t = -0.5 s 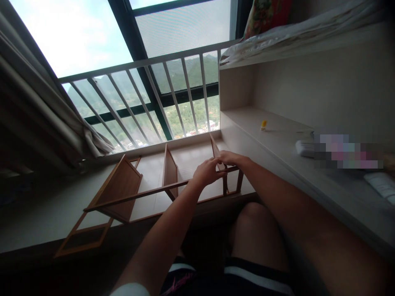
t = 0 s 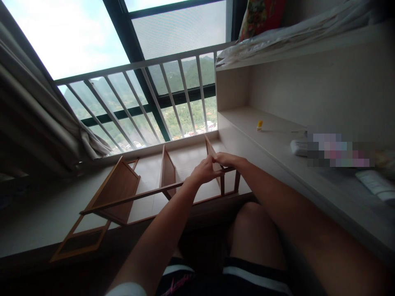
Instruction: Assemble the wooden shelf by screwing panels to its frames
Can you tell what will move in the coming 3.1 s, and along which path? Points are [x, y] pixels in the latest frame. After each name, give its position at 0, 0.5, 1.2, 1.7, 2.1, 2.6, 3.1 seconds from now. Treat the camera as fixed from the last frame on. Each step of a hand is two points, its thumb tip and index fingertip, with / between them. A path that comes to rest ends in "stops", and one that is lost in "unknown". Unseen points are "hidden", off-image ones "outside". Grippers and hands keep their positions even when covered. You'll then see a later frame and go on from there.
left hand: [223, 174]/[216, 161] [225, 175]/[218, 150] [226, 174]/[222, 152] stops
right hand: [211, 161]/[214, 164] [214, 163]/[213, 163] [216, 162]/[214, 162] [218, 163]/[216, 164] [218, 164]/[215, 163] [214, 163]/[216, 163] [235, 130]/[239, 138]

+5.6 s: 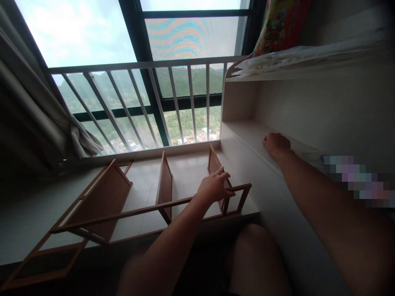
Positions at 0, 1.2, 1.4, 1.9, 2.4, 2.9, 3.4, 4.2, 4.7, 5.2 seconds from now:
wooden shelf panel: [215, 164] [220, 167] [221, 167] [225, 168] [226, 170] [224, 171] stops
left hand: [235, 197]/[231, 178] [235, 198]/[232, 177] [236, 198]/[232, 177] [226, 184]/[232, 178] [232, 182]/[234, 181] [232, 184]/[233, 183] [231, 184]/[234, 182] [230, 184]/[234, 182] [234, 187]/[236, 182] [234, 193]/[238, 182]
right hand: [263, 141]/[263, 141] [240, 198]/[237, 196] [239, 197]/[236, 195] [239, 195]/[236, 192] [241, 197]/[238, 195] [241, 197]/[237, 195] [239, 197]/[237, 194] [238, 195]/[236, 194] [239, 196]/[237, 198] [238, 194]/[236, 198]

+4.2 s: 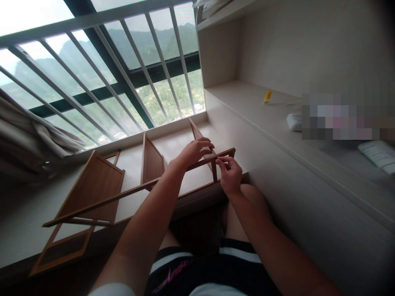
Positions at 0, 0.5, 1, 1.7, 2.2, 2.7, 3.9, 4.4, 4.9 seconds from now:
right hand: [219, 160]/[218, 159] [219, 160]/[219, 163] [219, 159]/[218, 163] [221, 159]/[217, 164] [217, 161]/[219, 162] [220, 159]/[218, 165] [222, 160]/[220, 162] [217, 162]/[218, 160] [227, 167]/[223, 166]

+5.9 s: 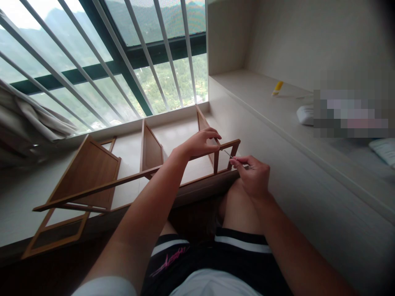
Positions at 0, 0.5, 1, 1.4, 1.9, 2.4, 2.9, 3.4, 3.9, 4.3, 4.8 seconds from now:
right hand: [232, 161]/[233, 160] [229, 159]/[230, 160] [227, 158]/[230, 164] [229, 153]/[228, 167] [229, 157]/[231, 169] [231, 158]/[232, 171] [226, 159]/[231, 170] [227, 162]/[231, 169] [228, 160]/[231, 166] [227, 161]/[230, 167] [228, 160]/[235, 167]

